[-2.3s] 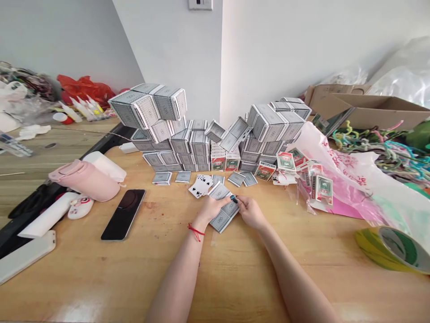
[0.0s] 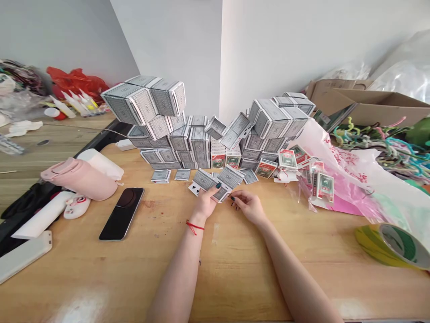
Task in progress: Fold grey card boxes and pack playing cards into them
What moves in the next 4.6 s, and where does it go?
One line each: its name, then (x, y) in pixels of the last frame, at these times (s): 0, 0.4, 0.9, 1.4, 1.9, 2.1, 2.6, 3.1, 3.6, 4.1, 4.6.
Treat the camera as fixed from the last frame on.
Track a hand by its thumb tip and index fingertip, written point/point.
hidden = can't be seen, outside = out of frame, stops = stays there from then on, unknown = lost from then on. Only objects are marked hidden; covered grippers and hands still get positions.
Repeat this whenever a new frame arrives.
grey folded card box piece: (216, 184) (226, 202) (223, 221) (234, 199) (231, 183) (226, 178) (227, 179) (226, 180) (227, 180) (224, 180) (225, 184)
black-pip playing card: (196, 188) (196, 188) (207, 179) (225, 178) (251, 177) (256, 181) (264, 181) (264, 182) (259, 182) (256, 185) (256, 189)
left hand: (219, 187)/(222, 181) (220, 204)/(221, 198) (217, 218)/(223, 211) (225, 204)/(230, 194) (226, 190)/(226, 178) (226, 187)/(224, 178) (226, 188)/(224, 180) stops
right hand: (234, 199)/(230, 197) (212, 197)/(206, 190) (203, 195)/(199, 191) (235, 182)/(233, 175) (256, 187)/(252, 183) (256, 185)/(264, 177) (262, 182)/(267, 180) (263, 182)/(266, 181) (258, 183)/(261, 180) (253, 188)/(254, 186) (251, 191)/(255, 193)

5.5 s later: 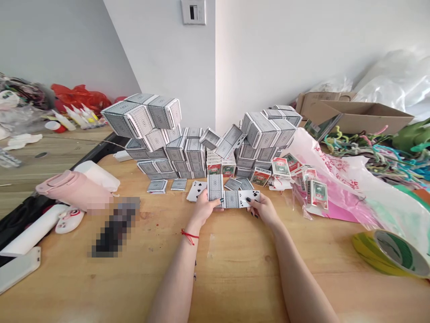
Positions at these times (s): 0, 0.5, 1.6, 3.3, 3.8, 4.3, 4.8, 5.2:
grey folded card box piece: (222, 193) (223, 193) (223, 194) (223, 194) (223, 194) (226, 193) (231, 193) (227, 191)
left hand: (224, 200)/(220, 192) (224, 200)/(219, 191) (229, 200)/(220, 191) (229, 201)/(220, 192) (230, 201)/(220, 193) (230, 202)/(223, 193) (233, 203)/(228, 196) (232, 201)/(227, 190)
right hand: (248, 199)/(252, 201) (244, 199)/(248, 203) (242, 198)/(244, 204) unknown

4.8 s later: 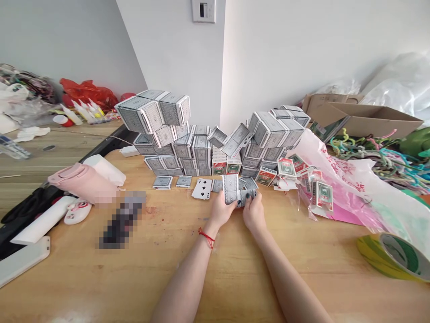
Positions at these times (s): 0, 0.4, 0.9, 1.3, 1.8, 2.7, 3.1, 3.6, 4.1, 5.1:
grey folded card box piece: (236, 191) (232, 189) (231, 190) (233, 191) (233, 191) (233, 193) (232, 192) (237, 182) (236, 187) (250, 185)
spade playing card: (202, 188) (202, 188) (202, 188) (202, 188) (202, 188) (202, 187) (204, 185) (206, 187) (210, 185) (227, 188)
left hand: (237, 201)/(232, 194) (238, 199)/(232, 188) (238, 200)/(234, 188) (240, 201)/(234, 192) (241, 200)/(234, 191) (215, 189)/(218, 193) (212, 193)/(212, 184) (203, 188)/(204, 183) (206, 184)/(205, 183) (220, 191)/(214, 176)
right hand: (248, 196)/(251, 192) (253, 191)/(247, 186) (250, 192)/(238, 187) (252, 193)/(244, 202) (253, 190)/(245, 193) (252, 190)/(255, 205) (252, 189)/(252, 204) (253, 189)/(250, 201) (255, 190)/(255, 196) (256, 189)/(256, 189)

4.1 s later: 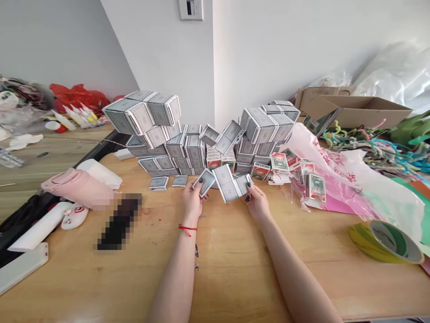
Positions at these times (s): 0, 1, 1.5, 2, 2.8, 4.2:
grey folded card box piece: (231, 184) (244, 181) (245, 178) (242, 179) (239, 181) (235, 185)
spade playing card: (205, 183) (222, 185) (223, 189) (222, 190) (220, 193) (215, 192)
left hand: (201, 183)/(201, 181) (215, 188)/(209, 175) (217, 191)/(217, 184) (217, 192)/(217, 185) (216, 193)/(215, 188) (209, 188)/(207, 188)
right hand: (249, 186)/(249, 191) (250, 185)/(251, 185) (250, 186)/(252, 183) (248, 187)/(252, 184) (244, 188)/(250, 182) (238, 195)/(241, 189)

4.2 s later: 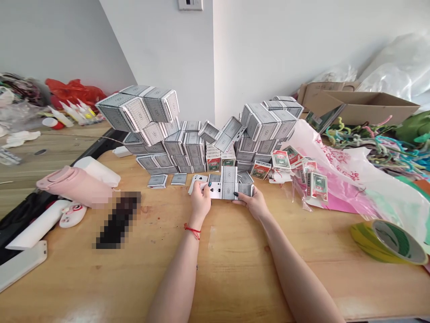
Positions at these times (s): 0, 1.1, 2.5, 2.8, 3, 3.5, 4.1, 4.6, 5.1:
grey folded card box piece: (234, 183) (234, 185) (233, 187) (233, 188) (234, 189) (233, 189) (235, 193) (234, 192) (235, 196)
left hand: (208, 186)/(207, 186) (212, 186)/(210, 188) (217, 188)/(216, 191) (221, 189)/(217, 193) (224, 191)/(218, 193) (223, 191)/(218, 190) (217, 195)/(224, 187) (224, 194)/(225, 184) (229, 196)/(227, 188)
right hand: (238, 194)/(241, 187) (238, 195)/(243, 190) (241, 189)/(237, 187) (242, 189)/(240, 188) (241, 189)/(239, 189) (241, 190)/(239, 189) (244, 189)/(247, 180) (247, 185)/(247, 180) (249, 186)/(251, 175)

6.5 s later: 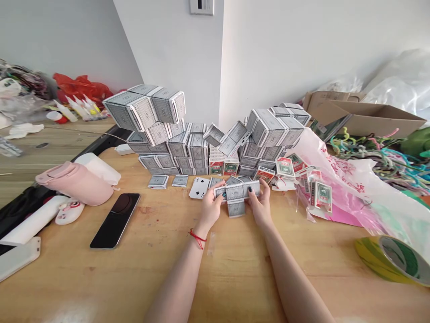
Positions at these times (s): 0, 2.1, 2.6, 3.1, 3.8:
grey folded card box piece: (236, 195) hidden hidden (187, 205) (191, 204)
right hand: (252, 191)/(259, 181) (216, 220)/(217, 221) (215, 220)/(216, 222) stops

